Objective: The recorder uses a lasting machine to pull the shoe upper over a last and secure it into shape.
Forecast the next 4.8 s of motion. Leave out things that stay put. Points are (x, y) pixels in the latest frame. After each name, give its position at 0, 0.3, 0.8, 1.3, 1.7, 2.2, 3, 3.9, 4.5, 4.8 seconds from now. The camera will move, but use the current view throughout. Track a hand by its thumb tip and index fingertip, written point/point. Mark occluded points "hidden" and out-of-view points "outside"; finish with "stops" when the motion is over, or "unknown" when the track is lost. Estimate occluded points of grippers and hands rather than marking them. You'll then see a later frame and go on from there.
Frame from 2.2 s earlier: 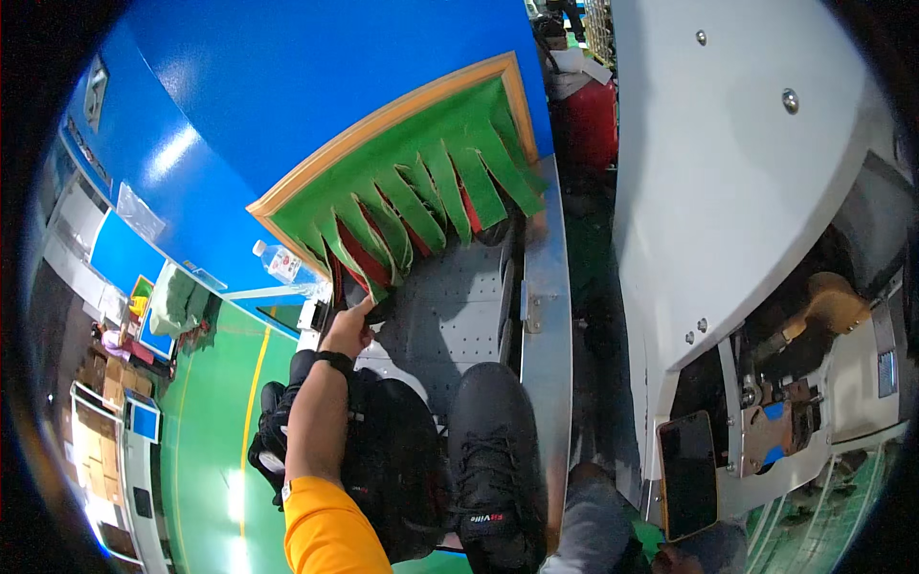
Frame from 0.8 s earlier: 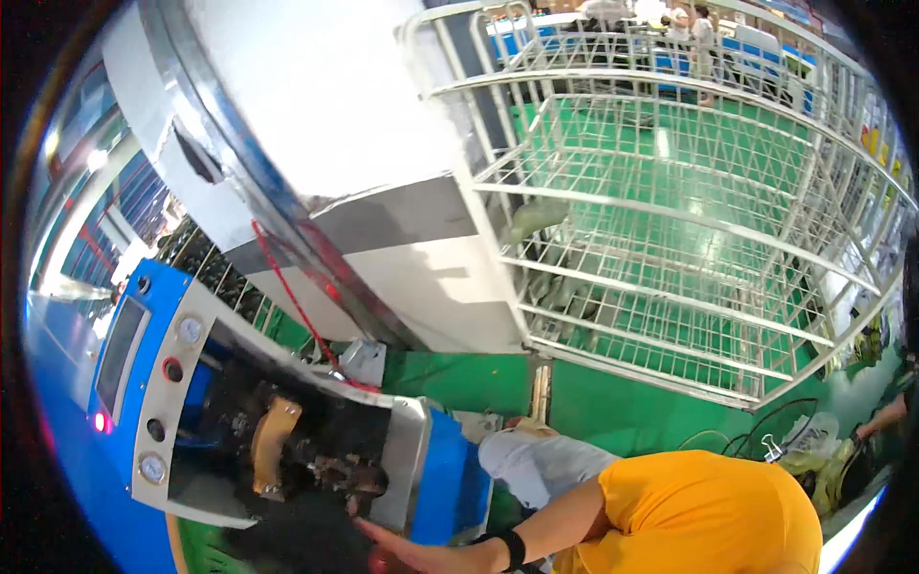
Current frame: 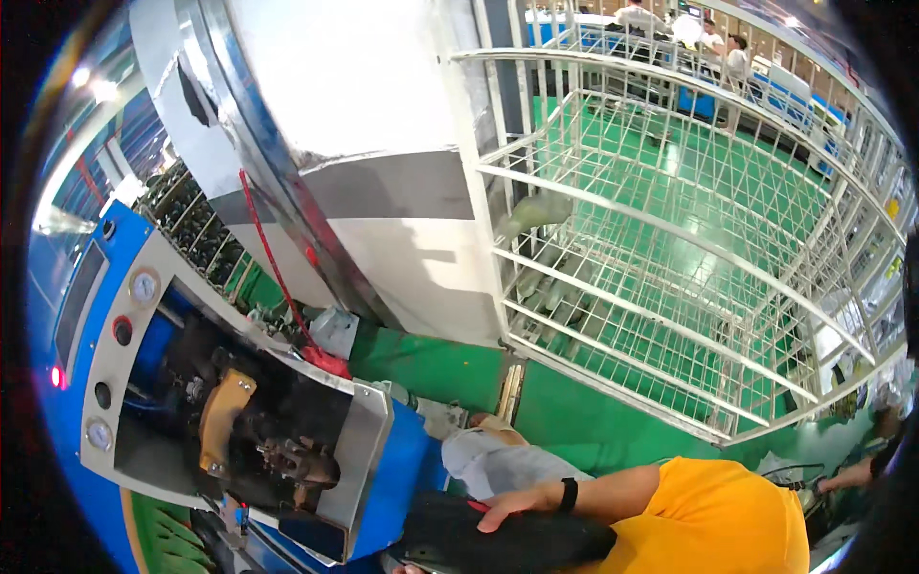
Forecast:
black sneaker with red accents: (495, 534) (496, 543) (506, 523) (481, 538) (452, 535) (273, 445) (266, 445) (460, 551) (494, 558) (496, 530)
green shoe last: hidden (433, 573) (476, 500) (464, 545) (432, 542) (251, 460) hidden (280, 464) (283, 479) (485, 360)
left hand: (417, 568)/(412, 556) outside outside outside outside outside (393, 556)/(401, 550) outside/(441, 542) outside outside/(426, 568)
right hand: (476, 527)/(465, 534) (481, 521)/(472, 522) (481, 506)/(455, 506) (491, 532)/(451, 497) (462, 549)/(412, 464) (238, 462)/(209, 366) (237, 445)/(202, 368) (550, 524)/(450, 531) (310, 506)/(287, 469) (531, 405)/(519, 340)

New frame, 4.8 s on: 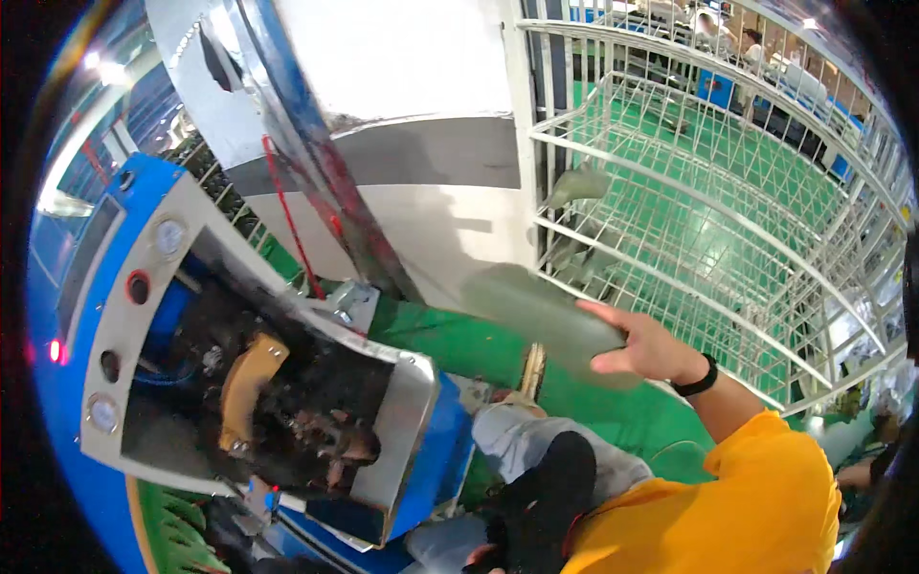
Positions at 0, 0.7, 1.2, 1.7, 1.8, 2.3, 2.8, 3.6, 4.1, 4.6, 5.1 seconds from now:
black sneaker with red accents: (543, 502) (527, 511) outside (329, 572) (332, 570) outside hidden hidden hidden hidden hidden
green shoe last: (549, 323) (603, 213) hidden hidden hidden hidden hidden hidden hidden hidden hidden
black sneaker with red accents: (228, 527) (228, 527) (228, 527) (228, 527) (228, 527) (228, 527) (228, 527) (228, 527) (234, 527) (210, 549) outside
left hand: (478, 561)/(467, 545) outside outside outside outside outside unknown
right hand: (600, 366)/(585, 302) (600, 199)/(605, 205) (504, 383)/(496, 377) (371, 454)/(377, 453) (368, 459)/(373, 456) (363, 443)/(363, 436) (354, 450)/(352, 440) (379, 447)/(391, 457) (393, 467)/(409, 473) (386, 467)/(398, 471) (453, 569)/(368, 504)

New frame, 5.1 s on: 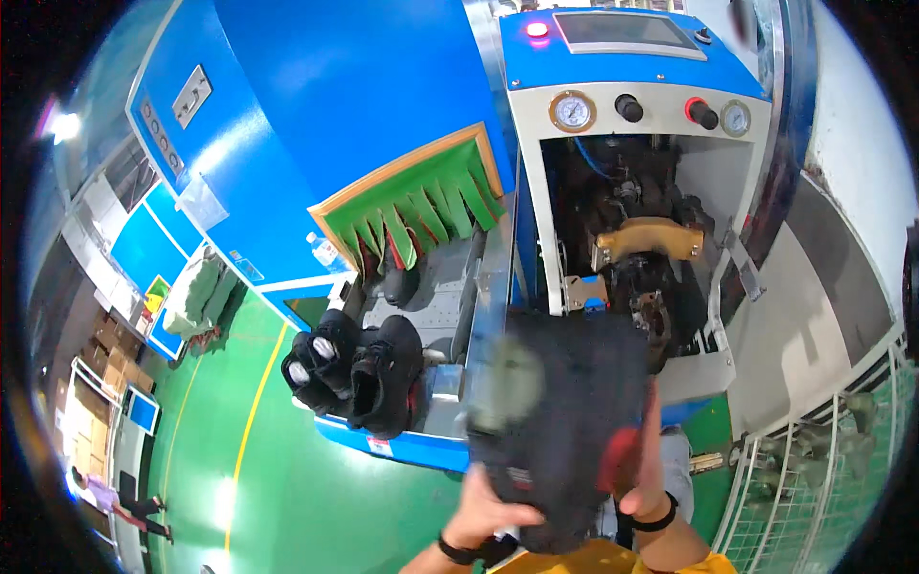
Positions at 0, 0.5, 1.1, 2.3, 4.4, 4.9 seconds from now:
black sneaker with red accents: (563, 423) (644, 521) (650, 527) (730, 364) (641, 537) (596, 516)
green shoe last: (505, 385) (612, 476) (636, 482) (659, 338) (666, 336) (732, 428)
left hand: (535, 505)/(519, 442) (596, 490)/(594, 472) (516, 472)/(515, 466) (579, 492)/(579, 499) (615, 539)/(629, 537) (543, 502)/(557, 506)
right hand: (633, 483)/(641, 389) (681, 498)/(656, 461) (665, 505)/(650, 478) (721, 378)/(749, 275) (719, 367)/(701, 344) (715, 498)/(754, 435)

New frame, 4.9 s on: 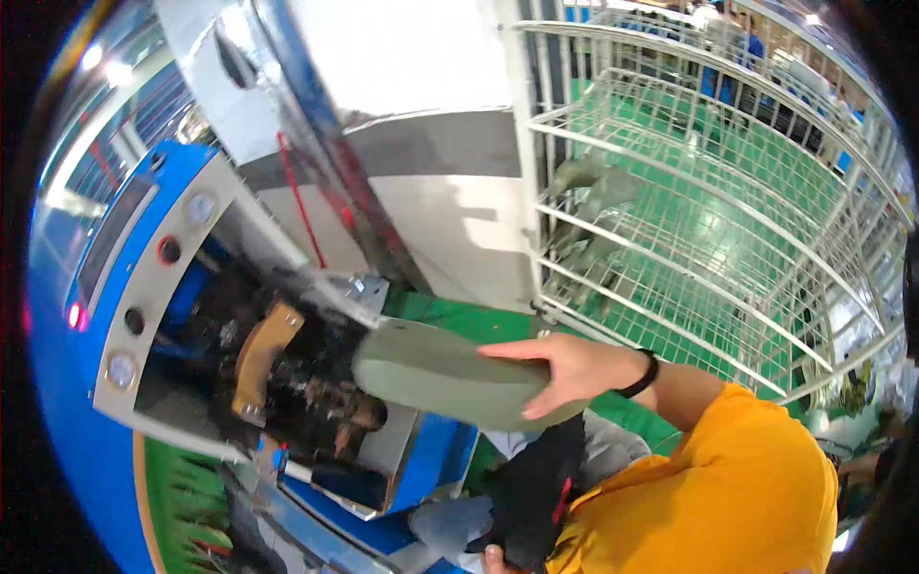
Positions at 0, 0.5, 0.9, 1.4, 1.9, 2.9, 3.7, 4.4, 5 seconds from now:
black sneaker with red accents: (534, 488) (547, 460) (547, 451) outside outside stops
green shoe last: (459, 376) (669, 231) (643, 217) hidden hidden hidden hidden hidden hidden
black sneaker with red accents: (244, 568) (244, 568) (244, 568) (244, 568) (244, 568) (244, 568) (244, 557) (163, 573) (423, 499)
green shoe last: hidden hidden hidden hidden hidden hidden hidden (148, 566) (383, 523)
left hand: (487, 548)/(501, 529) (468, 459)/(481, 454) (467, 430)/(475, 434) outside outside (220, 566)/outside (244, 550)/(238, 571) outside (467, 563)/(430, 546)
right hand: (529, 416)/(486, 348) (660, 219)/(662, 217) (637, 202)/(645, 209) (576, 301)/(572, 296) (408, 386)/(400, 383) (387, 402)/(410, 409) (402, 400)/(417, 407) (372, 402)/(383, 408) (471, 512)/(396, 462)

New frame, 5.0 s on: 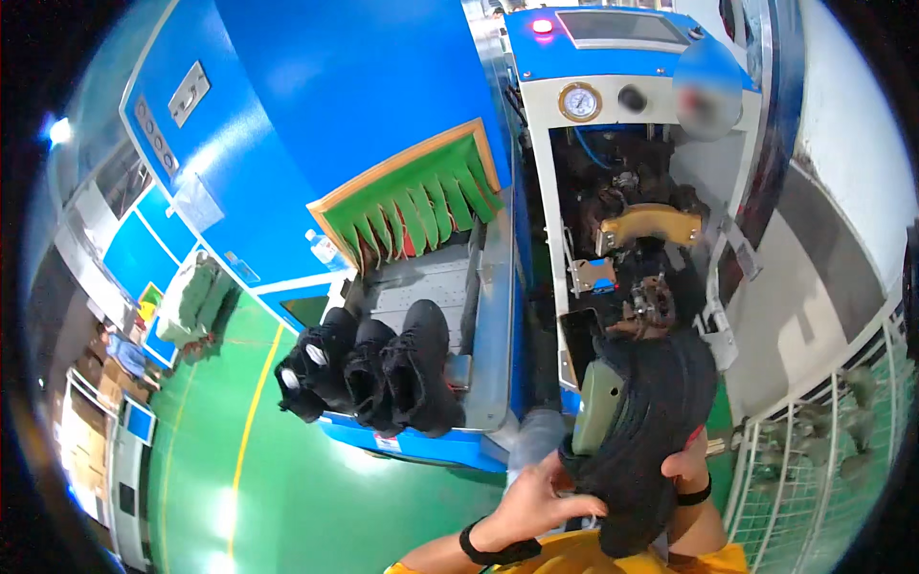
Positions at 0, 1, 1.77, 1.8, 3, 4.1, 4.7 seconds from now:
black sneaker with red accents: (646, 430) (658, 509) (674, 499) (672, 492) (643, 497) (699, 288) (709, 293)
green shoe last: (596, 406) (616, 493) (645, 475) (642, 473) hidden hidden hidden
left hand: (591, 492)/(579, 452) (565, 489)/(565, 478) (525, 508)/(530, 501) (558, 497)/(559, 491) (586, 492)/(598, 498) (595, 450)/(605, 450) (580, 438)/(593, 438)
right hand: (659, 474)/(655, 391) (633, 514)/(628, 471) (639, 505)/(641, 463) (644, 503)/(646, 461) (663, 500)/(662, 460) (654, 255)/(681, 195) (670, 256)/(701, 178)

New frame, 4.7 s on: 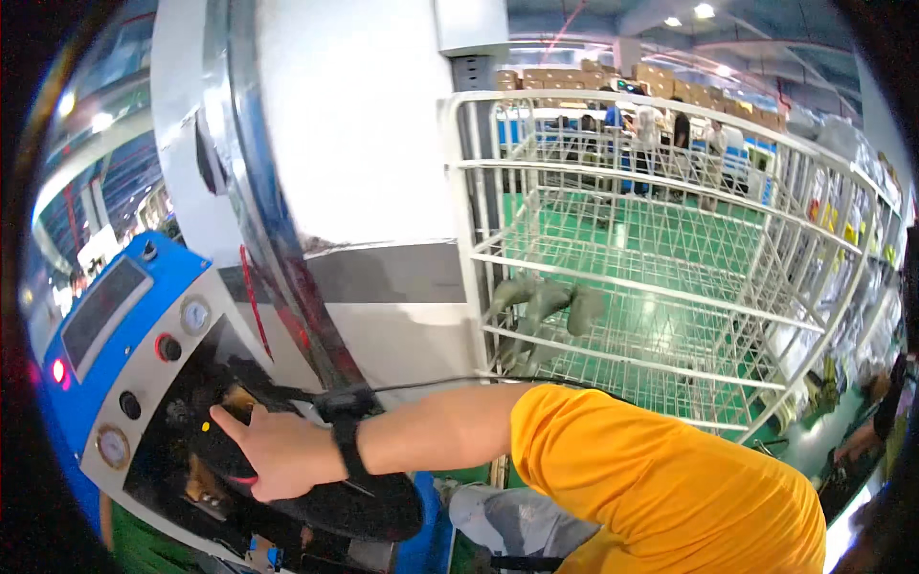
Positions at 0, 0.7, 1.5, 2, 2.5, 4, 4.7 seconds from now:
black sneaker with red accents: (316, 481) (529, 532) (518, 573) (525, 551) outside hidden hidden
green shoe last: hidden (338, 512) (451, 475) (629, 338) (604, 315) hidden hidden
right hand: (271, 489)/(224, 403) outside/(487, 571) (511, 506)/(458, 462) (623, 346)/(635, 326) (604, 317)/(608, 316) (350, 506)/(342, 502) (351, 505)/(341, 500)

